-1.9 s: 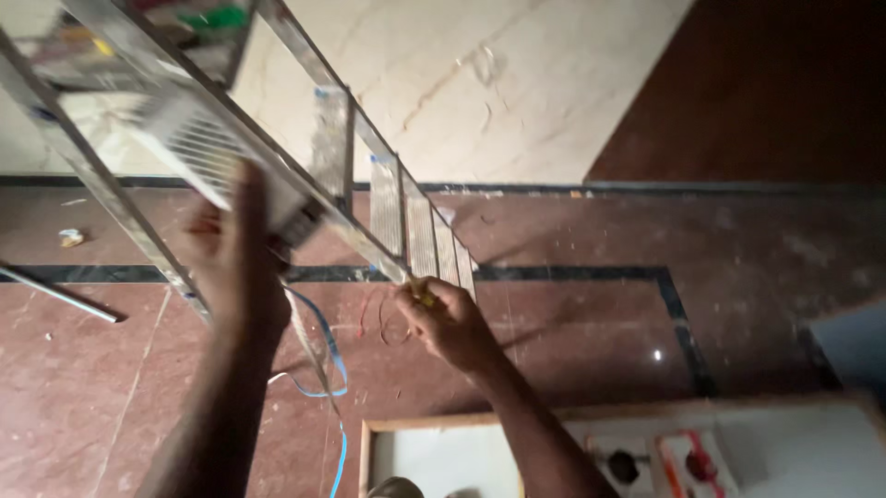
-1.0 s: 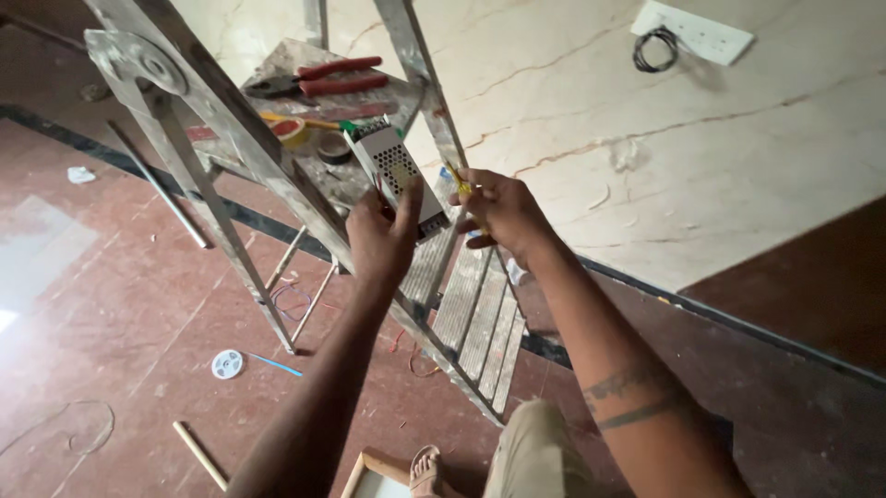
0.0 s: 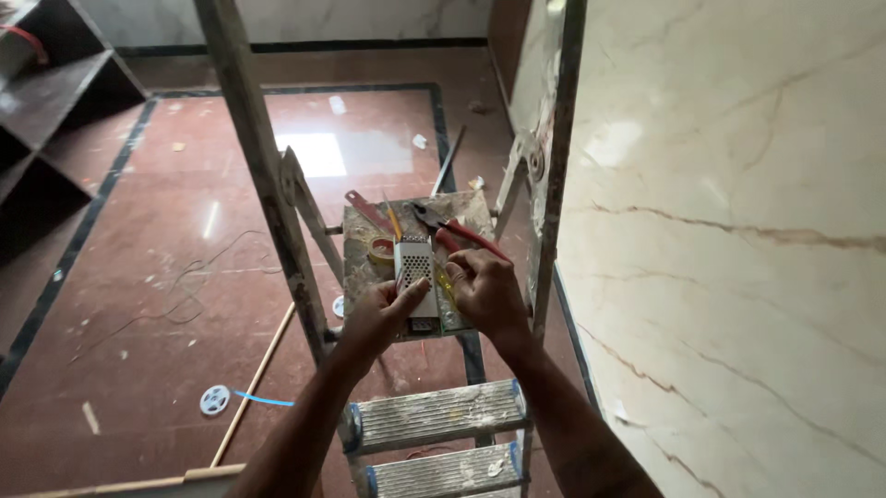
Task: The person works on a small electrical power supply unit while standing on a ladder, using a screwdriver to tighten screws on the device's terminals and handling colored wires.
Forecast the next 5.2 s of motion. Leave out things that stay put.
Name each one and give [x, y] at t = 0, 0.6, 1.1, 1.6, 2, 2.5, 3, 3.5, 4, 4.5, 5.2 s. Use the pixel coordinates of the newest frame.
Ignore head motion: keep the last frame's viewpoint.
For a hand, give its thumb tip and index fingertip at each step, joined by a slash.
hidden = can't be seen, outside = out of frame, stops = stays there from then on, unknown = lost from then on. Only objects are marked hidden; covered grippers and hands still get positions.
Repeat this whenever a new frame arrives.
perforated metal power supply unit: [417, 281] [392, 245] [434, 187] [336, 194] stops
small yellow screwdriver: [447, 285] [436, 261] stops
red-handled pliers: [454, 231] [454, 231] [454, 231] [413, 181] [407, 174] [411, 228] [410, 226] [409, 223] [413, 225] [415, 235] [414, 238]
LED strip with red and black wires: [399, 284] [382, 255] [368, 232] [353, 240] [340, 246] [353, 231] [364, 237] [370, 233] [376, 238] [373, 248] [368, 252]
left hand: [423, 282]/[424, 303] [399, 252]/[404, 277] [380, 230]/[399, 250] [359, 244]/[373, 246] [347, 239]/[352, 238] [357, 235]/[359, 240] [366, 238]/[368, 241] [371, 235]/[382, 239] [396, 231]/[386, 239] [383, 244]/[383, 269] [396, 248]/[388, 259]
right hand: [450, 266]/[453, 258] [445, 247]/[453, 233] [438, 228]/[450, 189] [447, 224]/[447, 174] [421, 194]/[427, 213] [443, 265]/[423, 264] [436, 259]/[424, 246] [433, 262]/[439, 268] [433, 250]/[449, 262] [432, 270]/[447, 287] [448, 267]/[443, 272]

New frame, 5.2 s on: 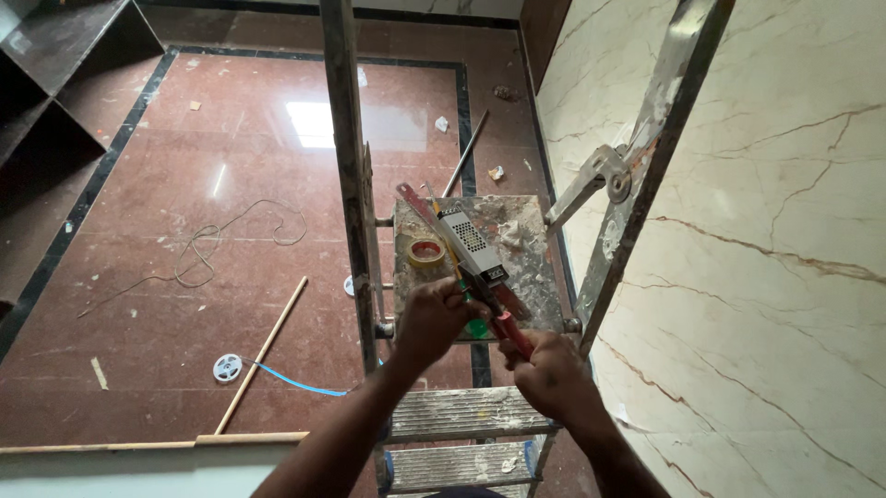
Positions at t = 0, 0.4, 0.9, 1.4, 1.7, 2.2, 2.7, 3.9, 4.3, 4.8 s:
red-handled pliers: [503, 318] [515, 317] [503, 282] [503, 264] [511, 259] [521, 257] [506, 307] [501, 303] [511, 285] [510, 246]
LED strip with red and black wires: [464, 290] [455, 283] [462, 294] [471, 281] [460, 284] [465, 271] [462, 270] [458, 278] [456, 293] [450, 276]
left hand: [487, 305]/[474, 308] [465, 276]/[447, 299] [443, 264]/[481, 276] [458, 276]/[478, 279] [461, 294]/[469, 296] [471, 285]/[475, 293] [461, 273]/[464, 282] [480, 295]/[468, 289] [463, 280]/[447, 291] [448, 283]/[451, 288]
right hand: [514, 356]/[508, 355] [516, 322]/[495, 336] [468, 319]/[475, 306] [466, 289]/[471, 283] [468, 286]/[477, 279] [487, 277]/[490, 273] [501, 336]/[495, 339] [507, 326]/[516, 348] [500, 290]/[492, 318] [505, 276]/[541, 239]

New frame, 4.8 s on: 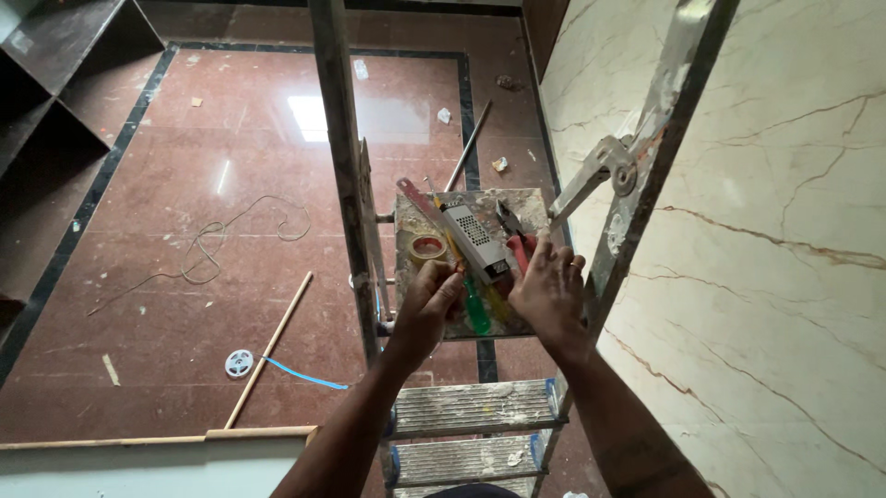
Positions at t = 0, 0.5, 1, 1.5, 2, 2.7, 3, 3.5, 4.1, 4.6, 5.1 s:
LED strip with red and black wires: [458, 268] [477, 274] [482, 281] [483, 283] [485, 288] [481, 289] [476, 296] [474, 302] [479, 304] [489, 302] [493, 294]
left hand: [456, 275]/[459, 281] [469, 283]/[474, 282] [474, 286]/[481, 293] [479, 288]/[482, 289] [469, 277]/[479, 286] [463, 289]/[485, 284] [467, 299]/[490, 308] [466, 306]/[480, 308] [466, 304]/[476, 312] [485, 313]/[487, 314] [484, 292]/[490, 301]
right hand: [513, 268]/[549, 230] [489, 283]/[485, 271] [496, 284]/[480, 289] [495, 288]/[486, 289] [507, 291]/[493, 293] [499, 292]/[489, 291] [492, 292]/[485, 293] [489, 309]/[479, 310] [494, 297]/[483, 299] [497, 296]/[487, 304] [506, 296]/[496, 302]

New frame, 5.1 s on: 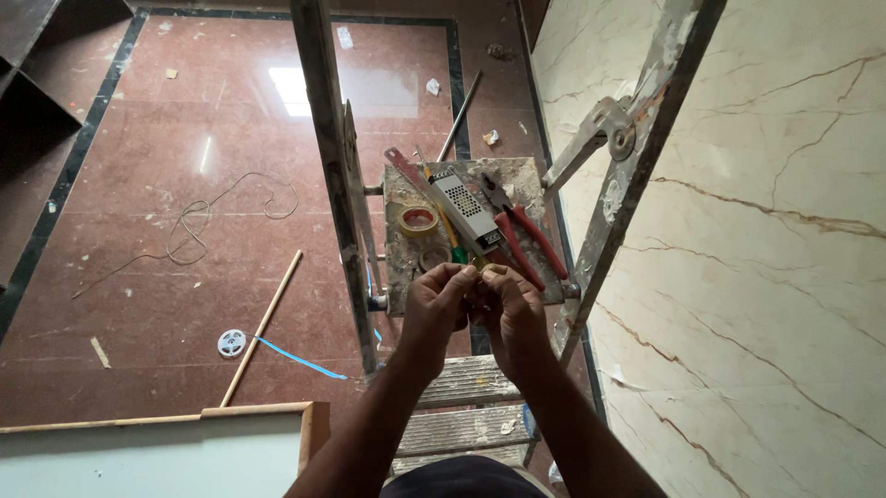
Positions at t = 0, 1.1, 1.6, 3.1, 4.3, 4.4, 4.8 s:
LED strip with red and black wires: [479, 273] [479, 281] [482, 284] [481, 293] [471, 287] stops
left hand: [470, 271]/[476, 280] [469, 279]/[470, 294] [474, 282]/[476, 289] [476, 290]/[476, 286] [469, 292]/[469, 291] stops
right hand: [492, 274]/[482, 280] [492, 286]/[488, 276] [490, 297]/[485, 286] [494, 295]/[489, 306] [480, 291]/[481, 299] [483, 286]/[483, 313] [475, 301]/[477, 285]

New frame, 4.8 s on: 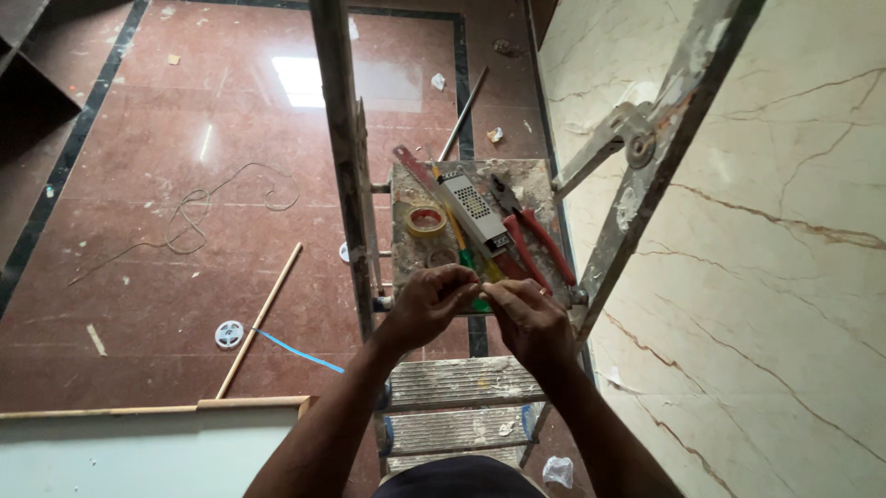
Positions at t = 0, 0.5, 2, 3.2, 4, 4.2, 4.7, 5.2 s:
perforated metal power supply unit: [476, 210] [476, 210] [476, 210] [467, 206] [527, 287] stops
small yellow screwdriver: [493, 270] [493, 270] hidden [490, 215] [576, 289] [578, 292] [583, 290] [586, 288]
LED strip with red and black wires: [480, 284] [498, 264] [484, 258] [420, 239] [460, 271] [459, 273] [464, 285] [468, 286]
left hand: [477, 288]/[479, 284] [492, 267]/[493, 263] [477, 266]/[484, 263] [422, 244]/[429, 245] [457, 283]/[458, 280] [454, 284]/[458, 280] [464, 293]/[470, 292] [467, 295]/[471, 298]
right hand: [486, 300]/[489, 284] [511, 270]/[500, 270] [493, 263]/[487, 259] [466, 242]/[497, 215] [541, 314]/[543, 262] stops

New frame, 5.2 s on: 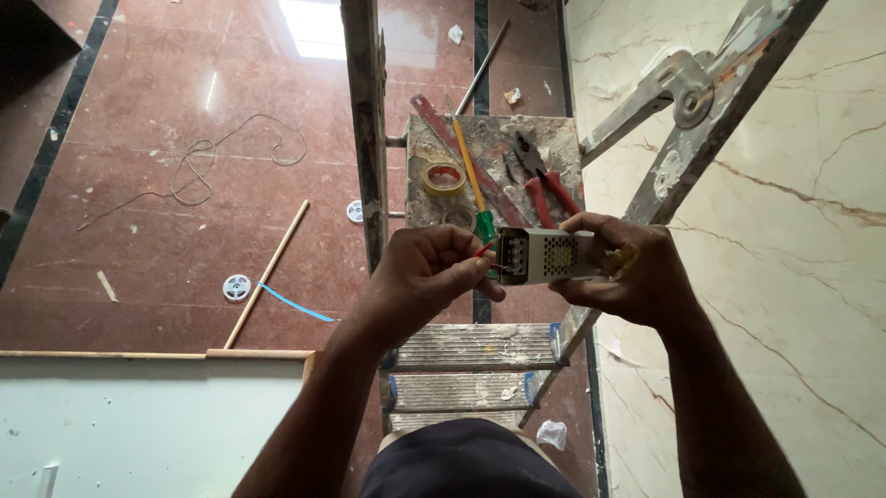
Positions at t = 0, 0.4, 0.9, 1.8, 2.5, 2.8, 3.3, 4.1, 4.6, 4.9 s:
perforated metal power supply unit: [548, 256] [545, 259] [542, 265] [540, 267] [536, 264] [529, 257] [521, 251] [515, 247] [502, 238] [501, 238]
small yellow screwdriver: [617, 259] [615, 259] [614, 260] [610, 263] [587, 268] [569, 262] [550, 252] [539, 254] [525, 236] [516, 233]
LED strip with red and black wires: [486, 252] [483, 246] [485, 257] [485, 253] [480, 247] [469, 240] [464, 240] stops
left hand: [485, 261]/[488, 264] [482, 257]/[482, 256] [485, 269]/[485, 273] [483, 267]/[482, 268] [482, 259]/[480, 262] [475, 249]/[478, 253] [463, 244]/[464, 246] [487, 268]/[480, 213] [493, 265]/[483, 212] [494, 263]/[484, 213]
right hand: [554, 286]/[561, 229] [555, 289]/[560, 234] [553, 291]/[557, 236] [550, 294]/[555, 238] [545, 291]/[553, 245] [539, 280]/[548, 238] [534, 276]/[536, 236] [529, 289]/[532, 226] [512, 254]/[513, 230] [493, 250]/[494, 231]

